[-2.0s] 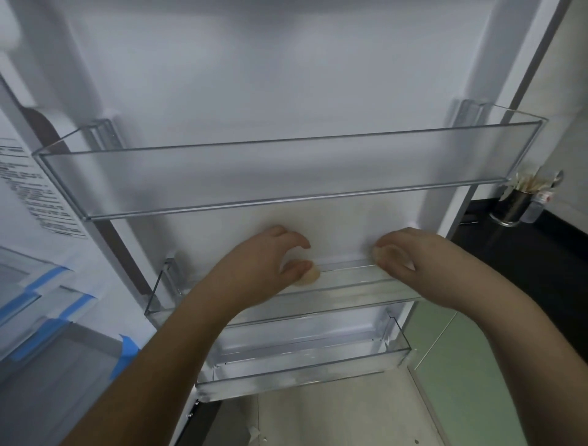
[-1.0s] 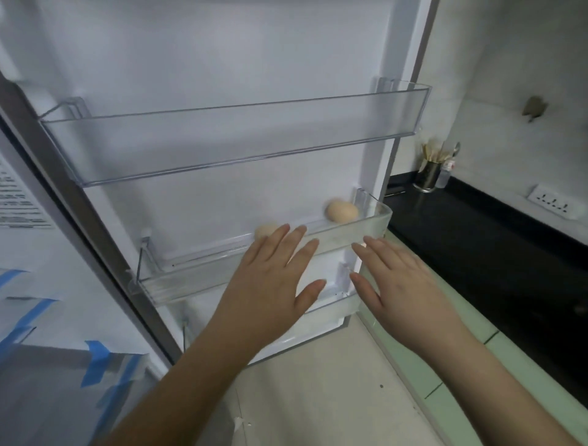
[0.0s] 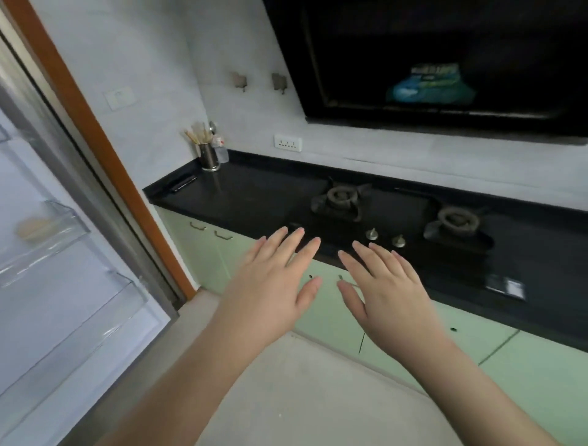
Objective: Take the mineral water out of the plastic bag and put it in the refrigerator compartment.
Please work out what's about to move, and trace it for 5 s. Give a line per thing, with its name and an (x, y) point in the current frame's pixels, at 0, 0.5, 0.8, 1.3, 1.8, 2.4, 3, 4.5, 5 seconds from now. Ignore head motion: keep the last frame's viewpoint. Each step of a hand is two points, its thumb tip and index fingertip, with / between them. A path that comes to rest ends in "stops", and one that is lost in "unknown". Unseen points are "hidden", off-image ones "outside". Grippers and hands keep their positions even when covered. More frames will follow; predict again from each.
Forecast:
left hand: (320, 274)/(316, 236) (424, 280)/(418, 250) (490, 310)/(498, 265) outside outside outside outside outside outside
right hand: (343, 282)/(347, 259) (477, 306)/(490, 286) (561, 353)/(582, 333) outside outside outside outside outside outside

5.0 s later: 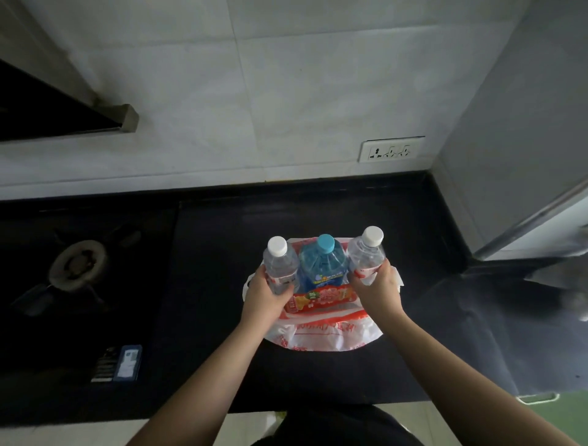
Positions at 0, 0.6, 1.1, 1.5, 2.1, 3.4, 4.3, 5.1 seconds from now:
clear water bottle with white cap: (280, 269) (282, 267) (262, 251) (262, 252) (248, 289) outside hidden hidden
clear water bottle with white cap: (366, 258) (368, 256) (405, 237) (438, 256) (384, 300) (374, 385) hidden hidden
left hand: (297, 284)/(279, 265) (297, 282)/(278, 262) (279, 266)/(260, 240) (260, 250)/(286, 239) (260, 293)/(283, 276) outside/(229, 445) unknown
right hand: (347, 270)/(371, 253) (354, 268)/(371, 254) (384, 255)/(404, 237) (463, 242)/(413, 239) (382, 306)/(365, 276) (352, 443)/(364, 365) unknown

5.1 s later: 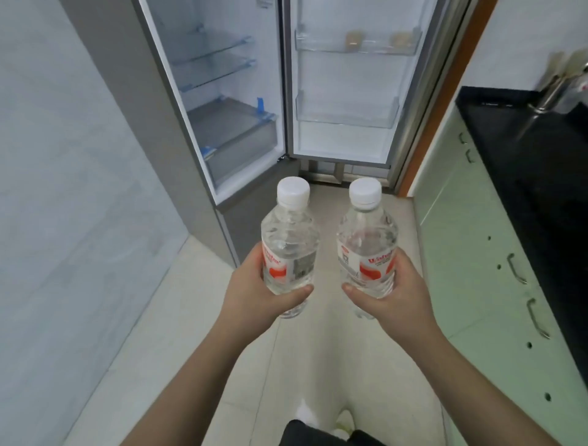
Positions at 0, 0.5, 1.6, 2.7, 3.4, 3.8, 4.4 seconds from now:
clear water bottle with white cap: (290, 250) (297, 168) (276, 34) outside outside outside (155, 2)
clear water bottle with white cap: (367, 248) (372, 168) (324, 42) outside outside outside (182, 1)
left hand: (311, 291)/(290, 250) (318, 205)/(298, 178) (291, 64)/(276, 46) (209, 11)/outside (188, 17)/(172, 8) (185, 22)/(173, 9) (172, 19)/(157, 12)
right hand: (343, 290)/(364, 251) (355, 204)/(366, 174) (313, 64)/(321, 52) (224, 16)/outside (197, 15)/(200, 2) (190, 16)/(192, 5) (178, 18)/(180, 7)

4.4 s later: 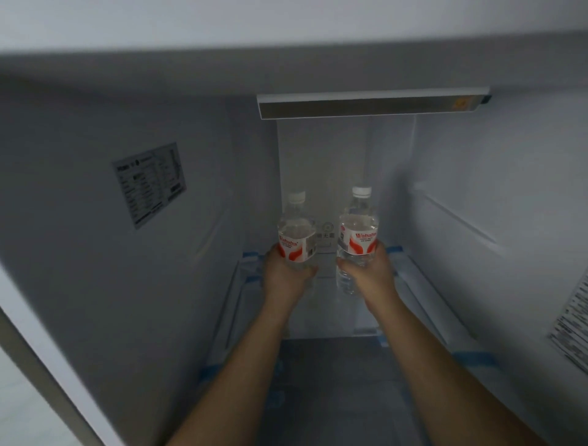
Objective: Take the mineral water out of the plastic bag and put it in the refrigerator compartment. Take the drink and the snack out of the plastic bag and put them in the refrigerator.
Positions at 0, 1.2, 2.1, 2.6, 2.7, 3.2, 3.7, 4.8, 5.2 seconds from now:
clear water bottle with white cap: (297, 243) (300, 254) (300, 254) (300, 254) (300, 254) (300, 254) hidden hidden hidden
left hand: (318, 266)/(302, 250) (300, 308)/(275, 287) outside outside outside unknown
right hand: (336, 262)/(354, 242) (338, 300)/(344, 286) outside unknown

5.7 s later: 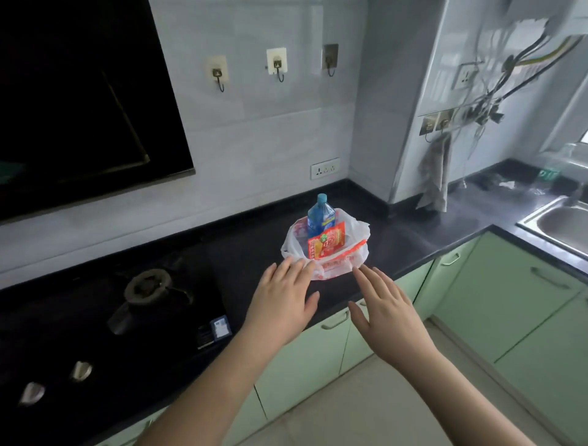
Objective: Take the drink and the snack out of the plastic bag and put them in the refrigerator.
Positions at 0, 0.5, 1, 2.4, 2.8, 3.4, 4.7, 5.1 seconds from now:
blue drink bottle: (321, 217) (321, 217) (321, 217) (321, 214) (320, 220) (319, 222) (294, 219) (292, 254)
red snack packet: (326, 241) (326, 241) (326, 241) (326, 241) (332, 249) (334, 251) (332, 225) (325, 230)
left hand: (316, 291)/(309, 265) (349, 250)/(343, 224) (357, 235)/(346, 212) (325, 221)/(308, 212) (329, 226)/(310, 220) (331, 230)/(317, 223) (310, 222)/(288, 219) (304, 245)/(282, 256)
right hand: (350, 303)/(356, 265) (378, 255)/(383, 228) (373, 232)/(372, 211) (343, 232)/(335, 222) (343, 243)/(339, 241) (345, 242)/(340, 246) (344, 221)/(340, 221) (339, 223)/(331, 228)

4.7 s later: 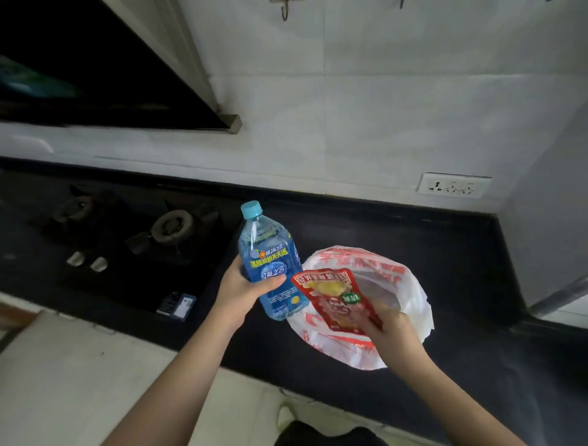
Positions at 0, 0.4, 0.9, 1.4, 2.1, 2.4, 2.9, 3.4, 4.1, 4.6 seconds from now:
blue drink bottle: (271, 263) (215, 315) (87, 431) outside hidden hidden hidden hidden hidden hidden
red snack packet: (337, 300) (288, 314) (172, 396) outside outside outside hidden hidden hidden hidden
left hand: (286, 282)/(272, 255) (229, 317)/(223, 301) (121, 436)/(120, 395) outside unknown
right hand: (353, 311)/(352, 304) (302, 325)/(298, 317) (184, 401)/(188, 389) outside outside outside unknown

